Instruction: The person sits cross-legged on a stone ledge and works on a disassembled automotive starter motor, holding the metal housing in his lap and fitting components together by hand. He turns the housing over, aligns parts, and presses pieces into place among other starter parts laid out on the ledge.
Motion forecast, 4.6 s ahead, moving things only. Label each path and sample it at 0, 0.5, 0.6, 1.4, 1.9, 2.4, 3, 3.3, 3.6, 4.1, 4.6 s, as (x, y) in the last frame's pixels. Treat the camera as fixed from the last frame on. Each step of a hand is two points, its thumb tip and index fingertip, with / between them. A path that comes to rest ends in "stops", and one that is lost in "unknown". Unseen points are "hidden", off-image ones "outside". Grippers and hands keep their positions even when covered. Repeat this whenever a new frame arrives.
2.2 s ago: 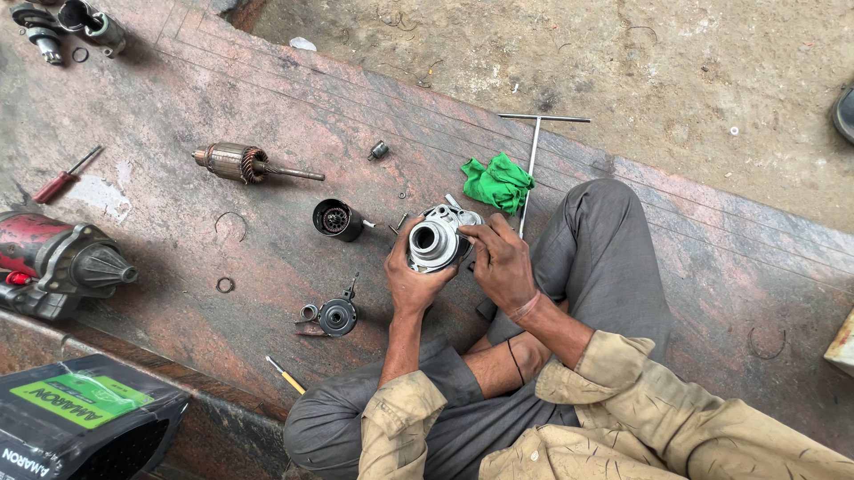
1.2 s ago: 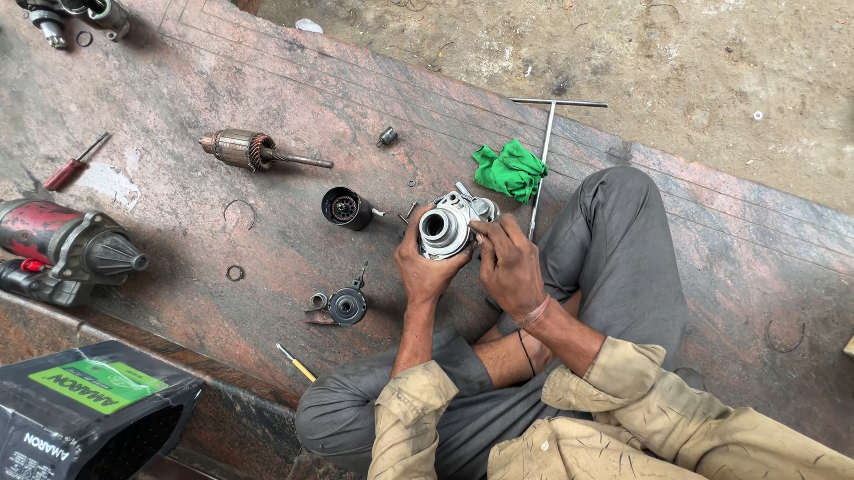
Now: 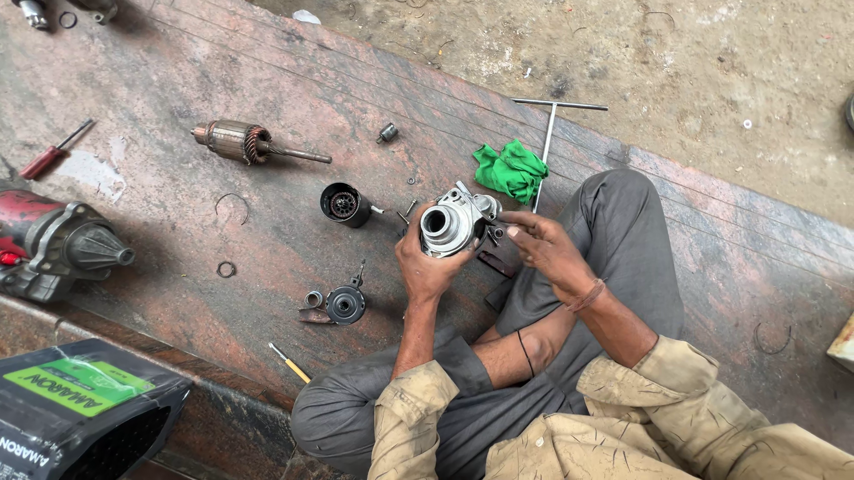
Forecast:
flat metal scraper blade: (495, 223) (491, 212) (490, 213) (483, 242) (484, 242) (481, 235) (476, 217) (489, 259) (523, 239) (519, 245) (518, 246)
left hand: (475, 242)/(435, 204) (475, 242)/(437, 204) (475, 242)/(437, 204) (482, 248)/(438, 206) (482, 246)/(436, 206) (482, 246)/(437, 206) (478, 243)/(435, 206) (469, 239)/(433, 203) (466, 228)/(426, 202) (404, 226)/(440, 219) (430, 228)/(449, 223)
right hand: (505, 224)/(490, 212) (498, 214)/(492, 203) (498, 216)/(489, 198) (488, 240)/(480, 218) (492, 255)/(488, 232) (487, 240)/(481, 217) (478, 218)/(470, 199) (500, 272)/(495, 249) (532, 251)/(522, 235) (529, 248)/(518, 245) (529, 251)/(519, 247)

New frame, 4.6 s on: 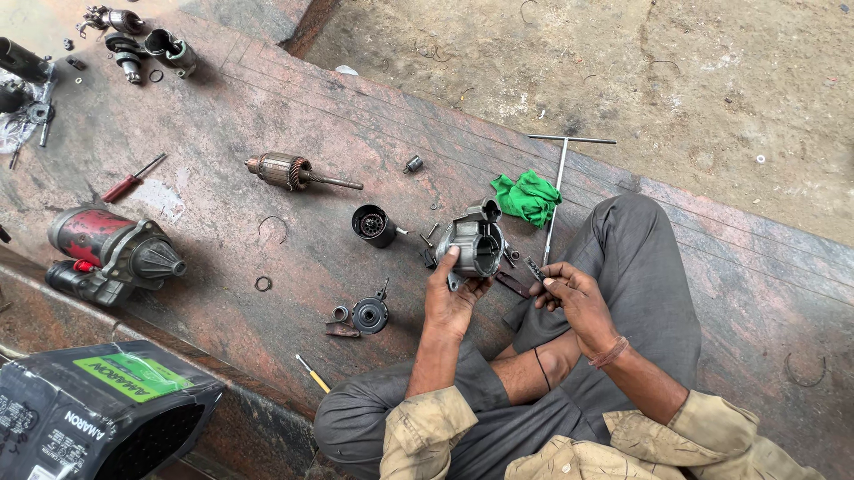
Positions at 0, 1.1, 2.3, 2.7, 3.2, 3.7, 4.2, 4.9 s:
flat metal scraper blade: (535, 271) (534, 268) (500, 244) (512, 239) (513, 245) (482, 197) (475, 185) (546, 224)
left hand: (450, 251)/(468, 248) (492, 268)/(442, 239) (485, 279)/(453, 245) (483, 284)/(450, 247) (495, 279)/(452, 230) (495, 279)/(444, 230) (498, 278)/(457, 243) (487, 268)/(447, 242)
right hand: (546, 276)/(536, 272) (539, 273)/(529, 264) (504, 243)/(500, 230) (512, 242)/(513, 228) (505, 250)/(507, 235) (468, 200)/(470, 185) (468, 176)/(461, 176) (545, 226)/(534, 224)

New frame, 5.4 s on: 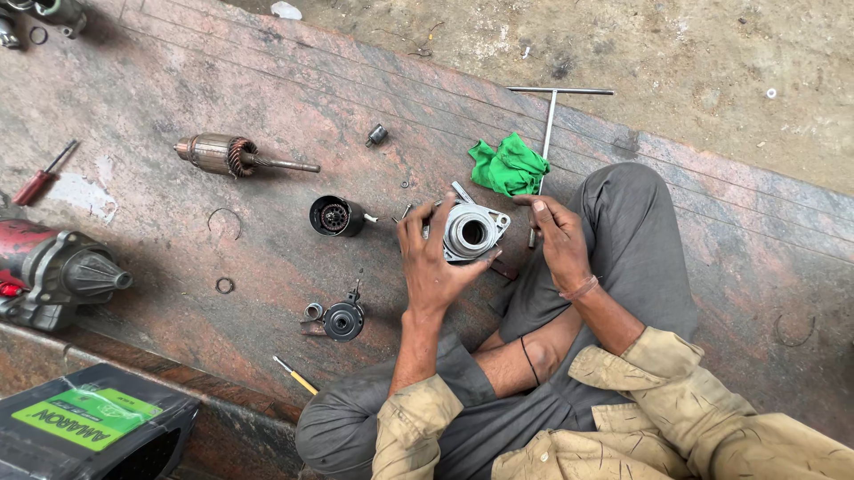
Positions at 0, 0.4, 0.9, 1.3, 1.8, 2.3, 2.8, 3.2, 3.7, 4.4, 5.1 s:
silver starter motor housing: (471, 232) (467, 240) (463, 246) (467, 246) (469, 242) (453, 237) (496, 211) (496, 198) (479, 199) (477, 201) (465, 219)
flat metal scraper blade: (531, 203) (505, 223) (500, 256) (500, 229) (519, 191) (487, 209) (524, 206) (532, 197) (530, 203) (525, 205) (507, 195)
left hand: (493, 256)/(451, 202) (491, 268)/(456, 212) (485, 270)/(452, 215) (491, 270)/(457, 213) (492, 270)/(459, 211) (411, 334)/(307, 286) outside outside (321, 479)/outside (325, 464)/outside (309, 436)/outside
right hand: (531, 196)/(511, 194) (514, 230)/(506, 216) (512, 260)/(500, 241) (524, 233)/(494, 223) (527, 199)/(517, 185) (490, 215)/(467, 203) (537, 192)/(519, 203) (554, 159)/(517, 180) (549, 157)/(509, 183) (547, 162)/(501, 184) (509, 181)/(482, 192)

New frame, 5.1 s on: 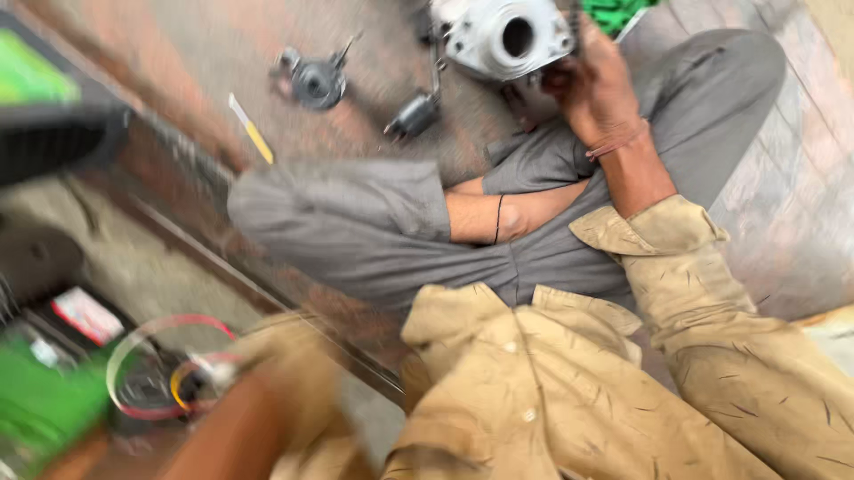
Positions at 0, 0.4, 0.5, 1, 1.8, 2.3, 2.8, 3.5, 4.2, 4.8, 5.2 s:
silver starter motor housing: (508, 36) (505, 39) (507, 44) (487, 65) (480, 70) (486, 61) (487, 60) (485, 61) (479, 66) stops
flat metal scraper blade: (575, 27) (586, 35) (596, 29) (565, 40) (560, 76) (544, 89) (557, 86) (532, 95) (530, 85) (529, 71) (525, 82)
left hand: (245, 194)/(68, 237) (494, 106)/outside (504, 107)/outside (497, 123)/(476, 21) (483, 121)/(476, 25) (496, 113)/(481, 13) (497, 114)/(486, 15) (490, 113)/(483, 15) (489, 117)/(477, 19) stops
right hand: (589, 6)/(548, 8) (568, 43)/(557, 43) (580, 39)/(562, 39) (578, 40)/(554, 47) (552, 87)/(521, 78) (548, 103)/(502, 86) (554, 106)/(518, 87) (534, 106)/(502, 95) (548, 78)/(533, 76) (546, 57)/(532, 60) (539, 67)/(526, 67)

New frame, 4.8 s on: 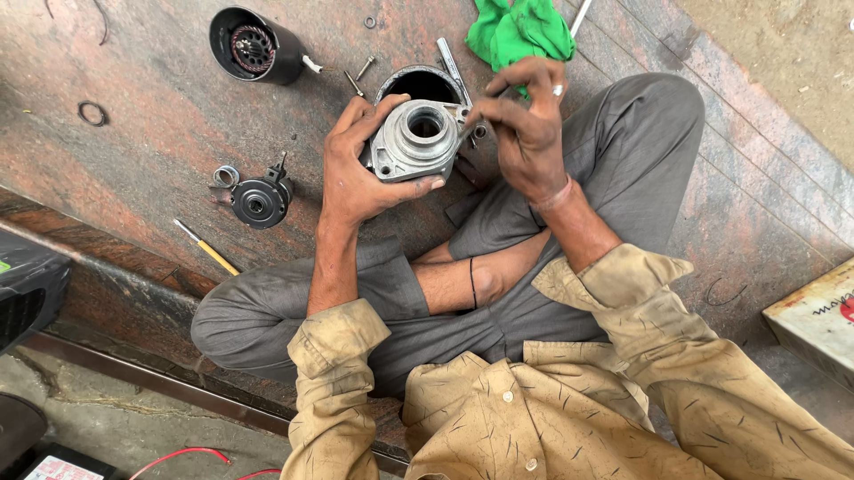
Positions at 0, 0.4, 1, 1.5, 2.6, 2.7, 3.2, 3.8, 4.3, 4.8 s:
silver starter motor housing: (416, 137) (416, 137) (419, 136) (421, 135) (426, 130) (427, 130) (432, 127) (441, 124) (439, 126) (435, 130)
flat metal scraper blade: (470, 131) (469, 141) (467, 143) (475, 133) (484, 146) (490, 148) (504, 149) (503, 152) (517, 125) (518, 114)
left hand: (440, 182)/(408, 101) (439, 181)/(406, 99) (440, 179)/(407, 96) (444, 178)/(408, 96) (444, 175)/(413, 93) (445, 174)/(412, 94) (450, 172)/(418, 90) stops
right hand: (483, 114)/(470, 121) (479, 124)/(467, 129) (488, 128)/(468, 134) (496, 125)/(473, 131) (482, 160)/(452, 157) (495, 157)/(461, 149) (496, 164)/(463, 155) (492, 175)/(461, 158) (522, 136)/(491, 131) (517, 122)/(494, 123)

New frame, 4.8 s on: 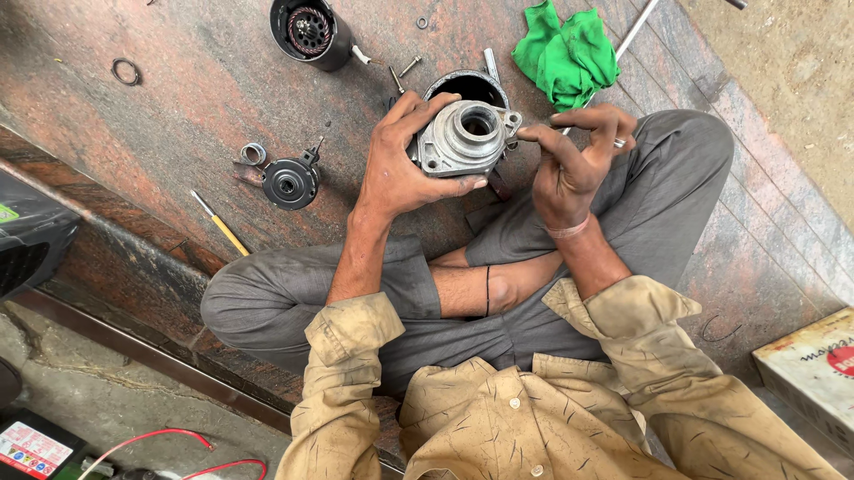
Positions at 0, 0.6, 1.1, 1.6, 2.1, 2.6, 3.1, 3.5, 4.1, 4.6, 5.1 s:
silver starter motor housing: (466, 137) (453, 142) (445, 144) (445, 145) (446, 145) (448, 145) (448, 147) (449, 146) (451, 148) (450, 143) (454, 137)
flat metal scraper blade: (547, 133) (515, 148) (498, 135) (499, 149) (520, 132) (527, 132) (517, 148) (525, 141) (502, 170) (497, 156) (494, 162)
left hand: (477, 183)/(458, 96) (467, 186)/(445, 103) (462, 187)/(443, 106) (460, 186)/(441, 105) (463, 187)/(443, 106) (463, 187)/(445, 105) (465, 188)/(445, 108) (465, 187)/(445, 107) (466, 190)/(445, 106) (466, 185)/(444, 102) (467, 177)/(443, 98)
right hand: (544, 141)/(523, 139) (522, 144)/(501, 146) (516, 139)/(498, 136) (514, 141)/(495, 138) (517, 139)/(501, 135) (515, 132)/(502, 131) (516, 143)/(499, 142) (520, 144)/(505, 132) (512, 189)/(510, 148) (503, 168)/(503, 128) (495, 181)/(501, 144)

